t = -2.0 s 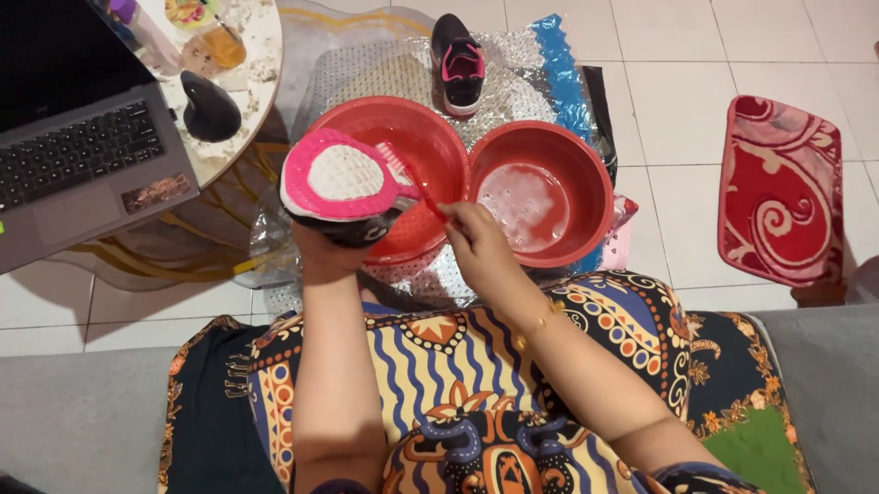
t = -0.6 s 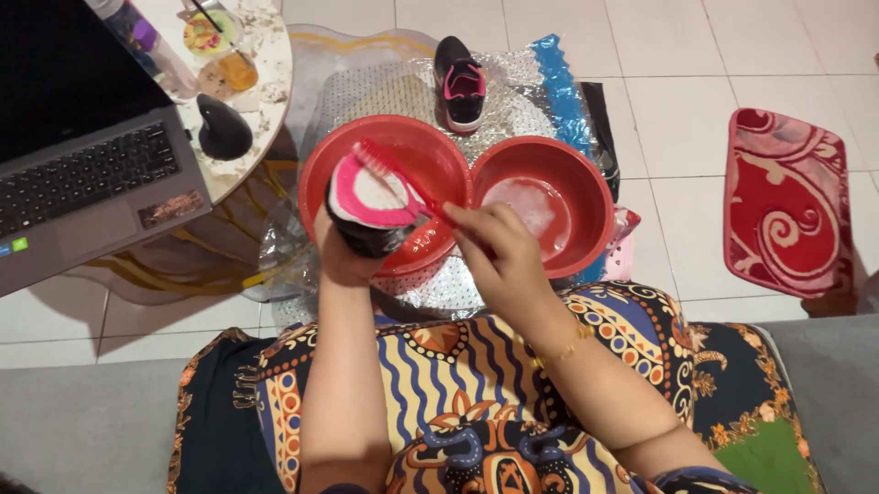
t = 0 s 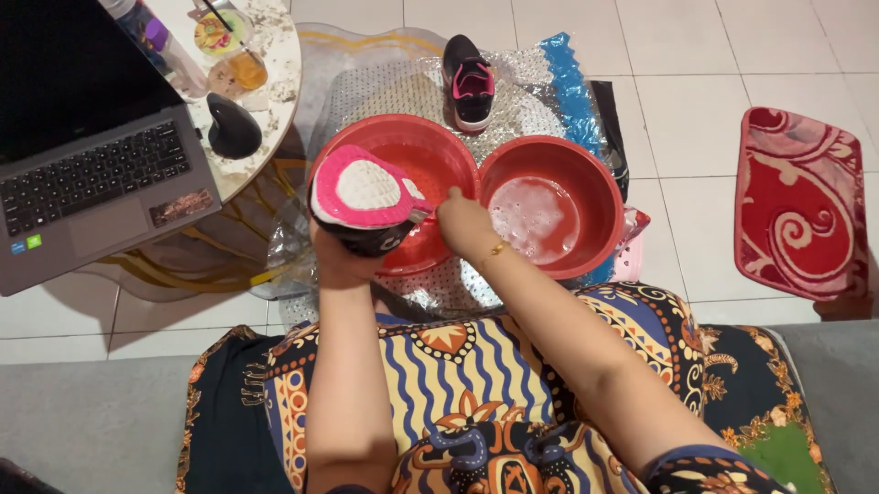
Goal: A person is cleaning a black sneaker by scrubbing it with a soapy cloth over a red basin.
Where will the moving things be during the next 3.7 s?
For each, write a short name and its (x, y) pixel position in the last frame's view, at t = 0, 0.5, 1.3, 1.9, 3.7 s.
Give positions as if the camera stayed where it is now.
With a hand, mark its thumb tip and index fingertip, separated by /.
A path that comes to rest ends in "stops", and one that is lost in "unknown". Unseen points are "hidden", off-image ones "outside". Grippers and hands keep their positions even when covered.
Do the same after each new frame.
black sneaker with pink and white sole: (364, 200) (355, 201) (354, 202) (358, 202) (323, 192)
red toothbrush: (426, 211) (446, 204) (430, 234) (434, 213) (457, 248)
left hand: (259, 243)/(287, 226) (303, 233)/(330, 218) (320, 197)/(350, 176) (325, 201)/(348, 178) (323, 193)/(346, 174)
right hand: (453, 221)/(448, 220) (470, 230)/(458, 207) (462, 241)/(453, 238) (465, 248)/(459, 235) (481, 281)/(470, 253)

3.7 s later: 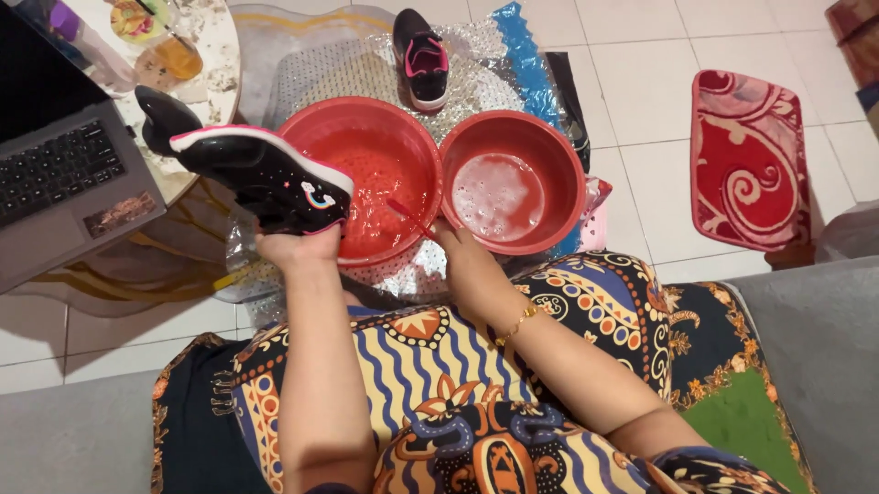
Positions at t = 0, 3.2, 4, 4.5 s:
black sneaker with pink and white sole: (268, 176) (330, 167) (341, 162) (338, 157)
red toothbrush: (416, 224) (398, 196) hidden hidden
left hand: (268, 177)/(290, 155) (295, 165)/(318, 146) (307, 185)/(326, 167) (307, 185)/(325, 169)
right hand: (444, 257)/(431, 229) (572, 196)/(573, 192) (577, 203)/(576, 188) (587, 188)/(581, 179)

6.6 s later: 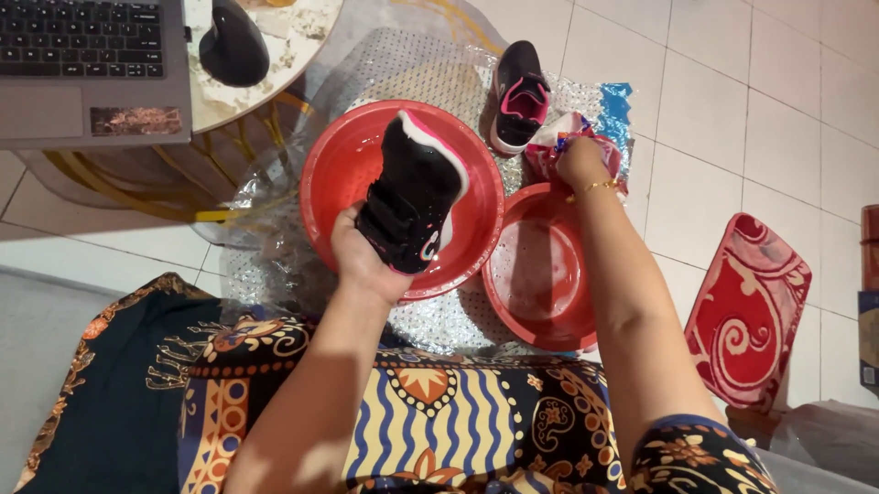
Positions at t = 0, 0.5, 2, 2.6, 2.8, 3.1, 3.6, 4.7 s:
black sneaker with pink and white sole: (413, 192) (422, 196) (484, 225) (481, 233) (482, 232) (482, 231) (488, 235) (482, 224)
red and pink tissue pack: (566, 155) (595, 177) stops
white tissue: (563, 129) (645, 115) (592, 314) (519, 232) (583, 228) (503, 246) (554, 258) (501, 297)
left hand: (364, 199)/(390, 190) (377, 205)/(397, 195) (420, 217)/(465, 219) (437, 230)/(480, 238) (427, 224)/(479, 234) (431, 232)/(479, 242) (435, 230)/(481, 246) (435, 251)/(470, 240)
right hand: (563, 156)/(565, 157) (665, 112)/(667, 114) (635, 273)/(662, 255) (515, 266)/(506, 242) (584, 269)/(600, 246) (541, 272)/(533, 259) (530, 293)/(541, 276) (509, 310)/(507, 307)

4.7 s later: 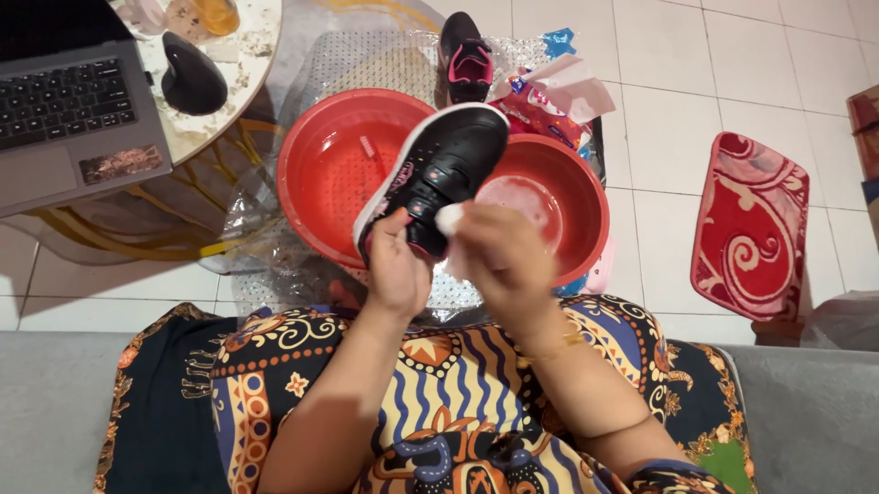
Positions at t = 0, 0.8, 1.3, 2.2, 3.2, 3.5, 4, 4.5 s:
black sneaker with pink and white sole: (437, 174) (433, 176) (432, 174) (421, 158) (410, 155) (430, 157) (426, 160) (425, 162)
white tissue: (450, 220) (473, 235) (452, 216) (473, 224) (448, 228) (437, 235) (441, 223) (452, 231)
left hand: (400, 207)/(431, 192) (396, 209)/(434, 191) (405, 211)/(437, 194) (356, 205)/(394, 173) (336, 206)/(376, 183) (357, 212)/(394, 184) (369, 214)/(408, 175) (379, 217)/(418, 180)
right hand: (461, 229)/(457, 226) (480, 233)/(472, 225) (462, 217)/(452, 211) (478, 223)/(475, 214) (460, 229)/(458, 225) (449, 239)/(442, 236) (454, 222)/(440, 221) (461, 234)/(447, 227)

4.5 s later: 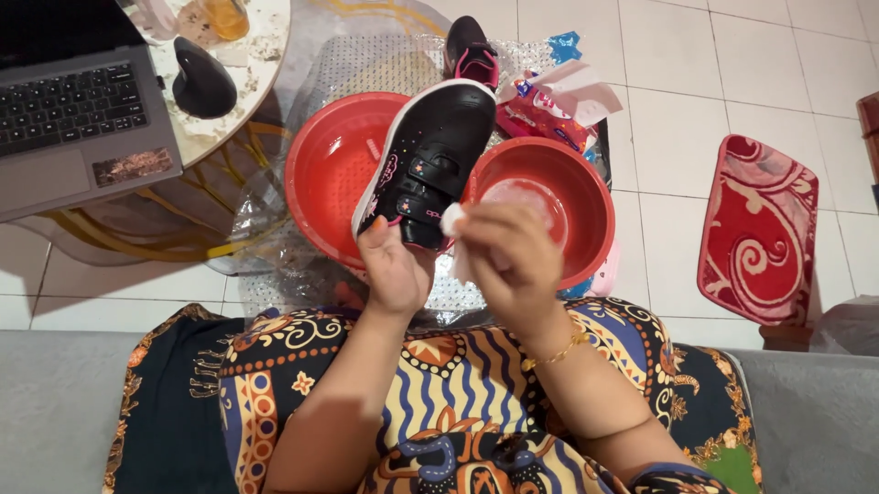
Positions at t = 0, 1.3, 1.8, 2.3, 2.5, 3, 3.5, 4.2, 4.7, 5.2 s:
black sneaker with pink and white sole: (430, 163) (433, 173) (431, 172) (424, 161) (425, 162) (422, 158) (422, 156) (411, 152) stops
white tissue: (456, 231) (451, 185) (484, 186) (498, 181) (453, 199) (490, 194) (486, 212) (482, 213) (460, 232) (425, 235)
left hand: (384, 218)/(422, 181) (416, 239)/(437, 184) (407, 234)/(429, 182) (378, 223)/(408, 168) (369, 224)/(403, 166) (337, 217)/(389, 182) (331, 219)/(384, 186) (313, 213)/(376, 173) (306, 209)/(367, 166) (309, 215)/(365, 173)
right hand: (465, 234)/(452, 227) (472, 191)/(455, 184) (495, 178)/(485, 170) (504, 183)/(486, 175) (468, 200)/(446, 196) (499, 188)/(492, 184) (491, 202)/(486, 199) (490, 203)/(478, 189) (464, 231)/(449, 227) (437, 241)/(419, 237)

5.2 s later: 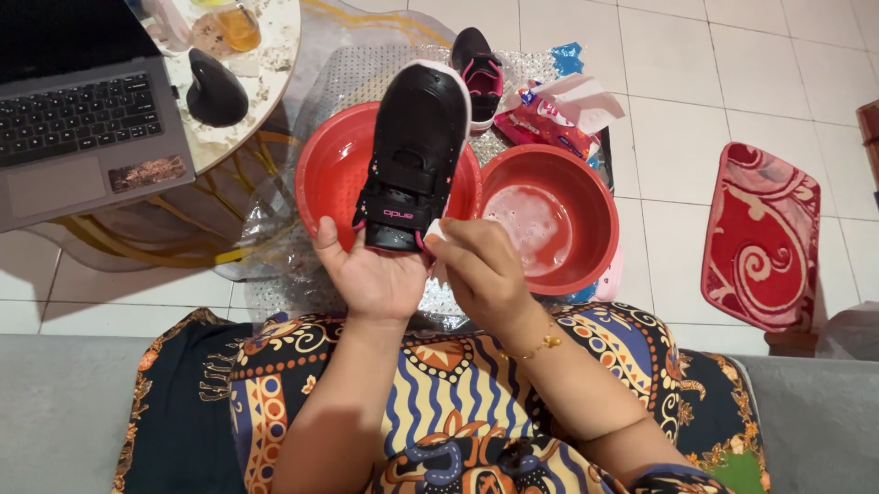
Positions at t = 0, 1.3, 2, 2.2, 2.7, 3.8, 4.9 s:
black sneaker with pink and white sole: (415, 156) (397, 153) (398, 155) (430, 167) (441, 173) (439, 182) (445, 184)
white tissue: (435, 240) (472, 236) (448, 245) (460, 225) (475, 235) (505, 247) (503, 239)
left hand: (320, 221)/(374, 180) (311, 217)/(362, 175) (312, 217)/(366, 171) (339, 221)/(392, 183) (395, 238)/(424, 184) (425, 251)/(439, 197) (424, 250)/(435, 201)
right hand: (447, 246)/(429, 242) (477, 230)/(465, 221) (459, 239)/(449, 232) (472, 215)/(471, 209) (478, 222)/(476, 215) (490, 221)/(497, 210) (497, 213)/(498, 206)

